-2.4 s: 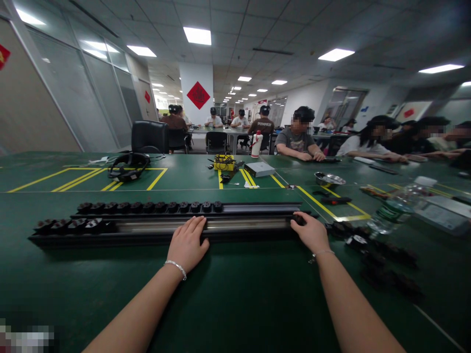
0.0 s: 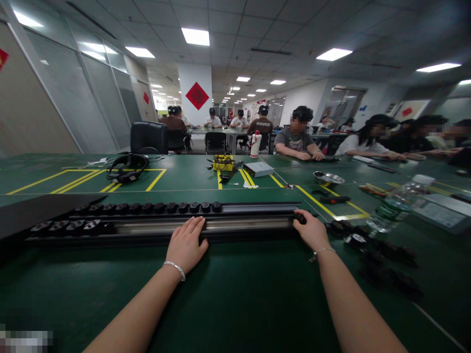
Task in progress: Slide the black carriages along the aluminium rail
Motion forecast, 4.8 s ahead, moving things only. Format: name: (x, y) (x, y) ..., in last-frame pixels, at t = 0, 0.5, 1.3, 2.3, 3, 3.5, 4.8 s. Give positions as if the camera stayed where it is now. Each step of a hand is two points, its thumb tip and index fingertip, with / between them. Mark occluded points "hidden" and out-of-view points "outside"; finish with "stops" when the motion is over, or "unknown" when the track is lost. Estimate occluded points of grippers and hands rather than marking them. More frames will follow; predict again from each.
right hand: (296, 220)/(295, 212) (297, 220)/(295, 213) (298, 221)/(298, 213) (299, 220)/(299, 212) (300, 220)/(300, 213) (300, 220)/(301, 212) (303, 220)/(305, 215)

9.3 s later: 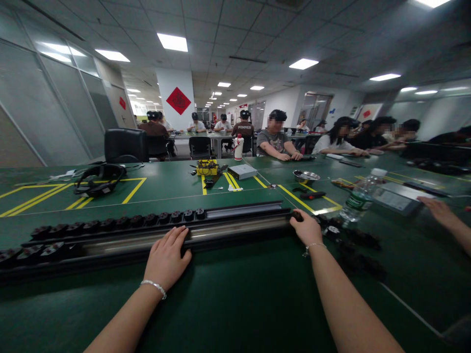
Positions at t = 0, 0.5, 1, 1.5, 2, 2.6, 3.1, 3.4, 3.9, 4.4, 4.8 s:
black rail carriage: (298, 218) (299, 217) (302, 217) (300, 217) (301, 216) (302, 217) (303, 217) (303, 217) (308, 217) stops
left hand: (186, 248)/(188, 230) (187, 248)/(188, 229) (188, 248)/(190, 227) (201, 246)/(197, 225) (222, 246)/(219, 224) stops
right hand: (293, 218)/(293, 212) (295, 218)/(294, 212) (296, 218)/(296, 212) (296, 218)/(295, 212) (296, 218)/(295, 212) (297, 218)/(297, 211) (297, 218)/(297, 210) (297, 218)/(297, 210) (303, 218)/(302, 211) stops

